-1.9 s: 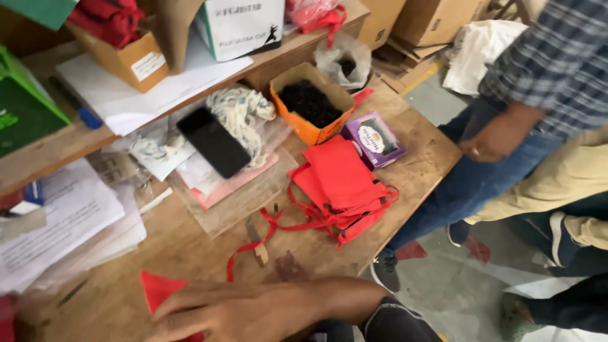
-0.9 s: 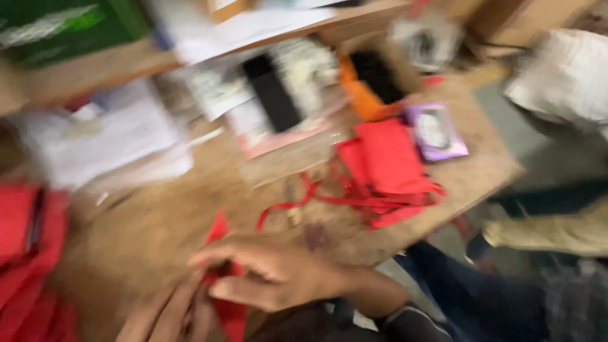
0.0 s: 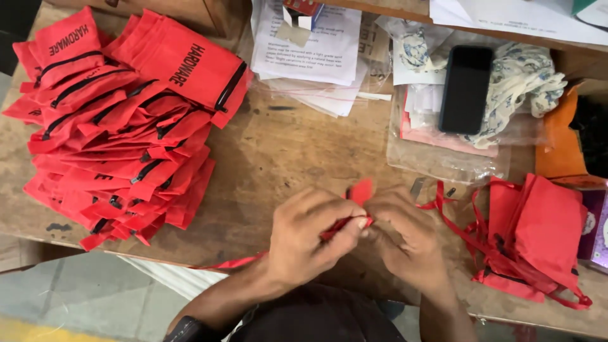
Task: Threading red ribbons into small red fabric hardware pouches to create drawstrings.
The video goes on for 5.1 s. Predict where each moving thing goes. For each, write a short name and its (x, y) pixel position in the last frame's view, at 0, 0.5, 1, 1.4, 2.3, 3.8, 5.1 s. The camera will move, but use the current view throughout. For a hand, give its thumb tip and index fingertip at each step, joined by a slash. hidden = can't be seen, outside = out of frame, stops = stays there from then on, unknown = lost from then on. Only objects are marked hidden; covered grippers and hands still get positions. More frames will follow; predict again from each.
red HARDWARE zip pouch: (353, 204) (352, 205) (350, 200) (366, 206) (397, 191) (362, 186) (389, 194)
red ribbon drawstring: (239, 262) (381, 217) (379, 208) (244, 249) (249, 253) (379, 213) (244, 250)
left hand: (362, 222)/(361, 213) (368, 216)/(379, 217) (357, 225)/(358, 225) (367, 231)/(375, 220) (364, 225)/(375, 208) (365, 220)/(377, 217) (374, 237)/(378, 229)
right hand: (360, 241)/(362, 211) (374, 230)/(395, 213) (400, 206)/(404, 196) (391, 230)/(382, 219) (385, 214)/(380, 206) (384, 227)/(392, 215) (391, 257)/(401, 234)

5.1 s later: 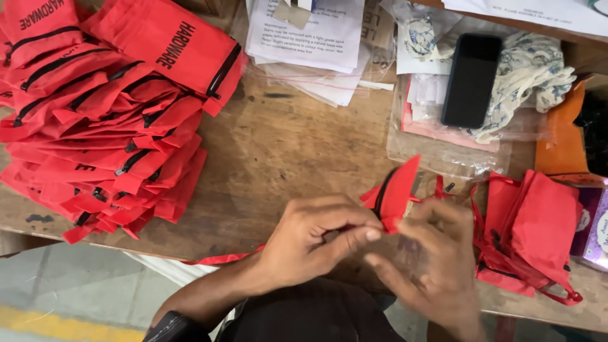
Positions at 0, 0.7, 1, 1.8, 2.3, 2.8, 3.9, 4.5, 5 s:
red HARDWARE zip pouch: (391, 195) (435, 68) (422, 78) (422, 78) (422, 78) (422, 78) (422, 78) (395, 67) outside
small knife with pale handle: (411, 185) (411, 185) (411, 185) (410, 223) (409, 241) (391, 258) (388, 228) (357, 209) (357, 209)
red ribbon drawstring: (233, 256) (362, 169) (366, 179) (427, 166) (396, 179) (380, 177) (314, 121) (308, 130) hidden
long red ribbon: hidden hidden hidden hidden hidden hidden (260, 239) (262, 187) (277, 187)
left hand: (373, 234)/(377, 225) (304, 238)/(317, 221) (343, 257)/(358, 244) (419, 231)/(435, 221) (371, 252)/(385, 211) (369, 227)/(375, 218) (268, 215)/(255, 162) (263, 201)/(260, 190) (278, 202)/(274, 191)
right hand: (391, 253)/(401, 228) (420, 135)/(414, 108) (426, 206)/(436, 202) (398, 238)/(395, 225) (405, 242)/(393, 232) (396, 256)/(377, 253) (404, 249)/(400, 234) (381, 115)/(382, 105) outside

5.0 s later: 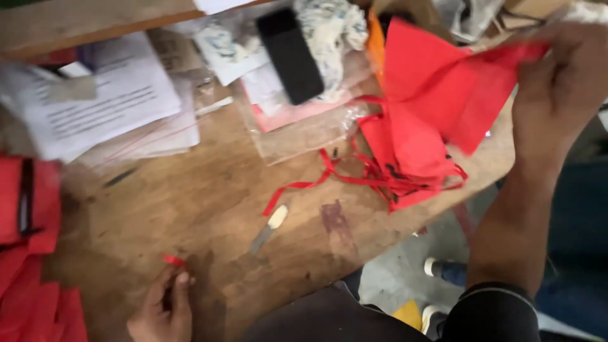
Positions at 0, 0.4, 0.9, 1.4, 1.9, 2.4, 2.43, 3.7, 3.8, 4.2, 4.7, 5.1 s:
red HARDWARE zip pouch: (456, 85) (407, 103) (361, 161) stops
red HARDWARE zip pouch: (21, 201) (21, 201) (21, 201) outside (151, 202) (151, 202) (151, 202) (165, 226) (163, 225) (166, 227) (169, 227) (171, 225)
small knife with pale handle: (270, 228) (270, 228) (270, 228) (270, 228) (260, 215) (282, 166) (283, 162) (299, 168) stops
long red ribbon: (174, 260) (171, 257) (182, 272) (183, 275) (221, 265) (235, 252) (236, 251) (229, 249) (230, 249) (235, 240) (238, 240) (240, 240)
left hand: (183, 274)/(174, 265) (180, 271)/(171, 263) (182, 281)/(176, 275) (184, 284)/(181, 279) (214, 269)/(222, 266) (228, 256)/(235, 253) (228, 255)/(235, 252) (214, 260)/(215, 247) (217, 256)/(219, 242) (229, 257)/(220, 239) (233, 258)/(221, 238) (234, 256)/(224, 241)
right hand: (520, 61)/(517, 63) (426, 167)/(399, 143) (135, 206)/(109, 188) (23, 212)/outside (245, 221)/(224, 204) (296, 175)/(282, 161) (295, 172)/(284, 156) (224, 219)/(217, 220) (226, 217)/(218, 219) (230, 217)/(223, 218) stops

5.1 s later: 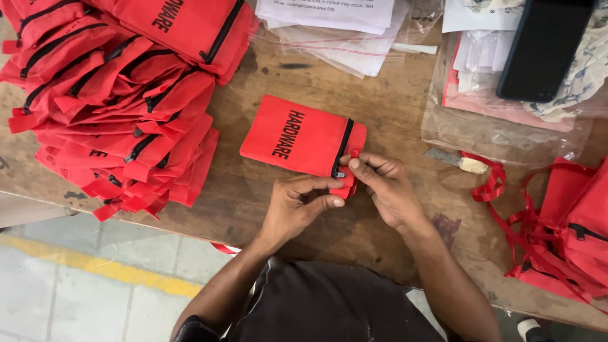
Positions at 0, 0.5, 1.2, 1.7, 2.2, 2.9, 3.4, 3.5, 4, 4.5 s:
long red ribbon: (351, 190) (351, 190) (351, 191) (350, 189) (350, 187) (350, 191) (345, 243) (345, 242) (344, 238) (334, 233)
left hand: (342, 202)/(340, 183) (338, 198)/(339, 185) (337, 200)/(339, 183) (336, 196)/(338, 185) (336, 194)/(336, 183) (331, 184)/(302, 180) (334, 184)/(314, 176) (335, 185)/(315, 177) (338, 189)/(318, 177) (337, 190)/(321, 178)
right hand: (356, 163)/(345, 160) (356, 164)/(345, 161) (356, 164)/(345, 161) (356, 164)/(344, 162) (356, 164)/(344, 161) (355, 168)/(344, 165) (364, 211)/(363, 229) (362, 209)/(361, 227) (357, 205)/(360, 223) (348, 202)/(346, 214)

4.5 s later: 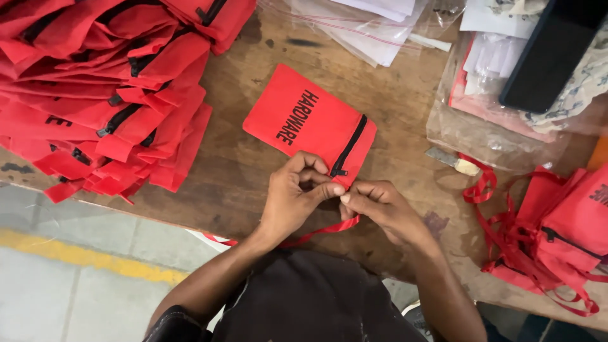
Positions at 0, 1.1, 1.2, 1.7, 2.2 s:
long red ribbon: (333, 228) (322, 221) (326, 226) (311, 226) (342, 177)
left hand: (339, 185)/(323, 171) (326, 178)/(330, 169) (323, 180)/(326, 168) (326, 178)/(324, 172) (340, 190)/(346, 181)
right hand: (348, 198)/(344, 210) (347, 191)/(355, 172) (344, 190)/(359, 164) (334, 186)/(331, 164) (344, 178)/(345, 164)

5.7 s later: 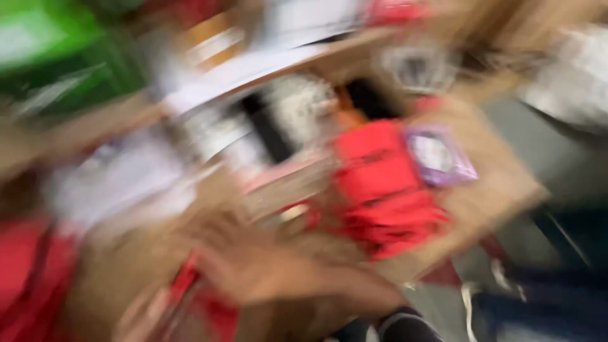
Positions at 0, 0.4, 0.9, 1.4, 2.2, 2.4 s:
red HARDWARE zip pouch: (204, 294) (175, 289) (178, 278) (200, 273) (167, 292) (183, 254)
long red ribbon: hidden outside (200, 287) (211, 286) (188, 276) outside
left hand: (165, 291)/(181, 275) (186, 301)/(199, 287) (200, 301)/(204, 289) (201, 300)/(210, 287) (182, 292)/(197, 280) (198, 287)/(197, 272)
right hand: (210, 270)/(193, 231) (209, 294)/(198, 274) (210, 288)/(197, 277) (217, 293)/(210, 266) (215, 256)/(215, 259) (226, 278)/(196, 276)

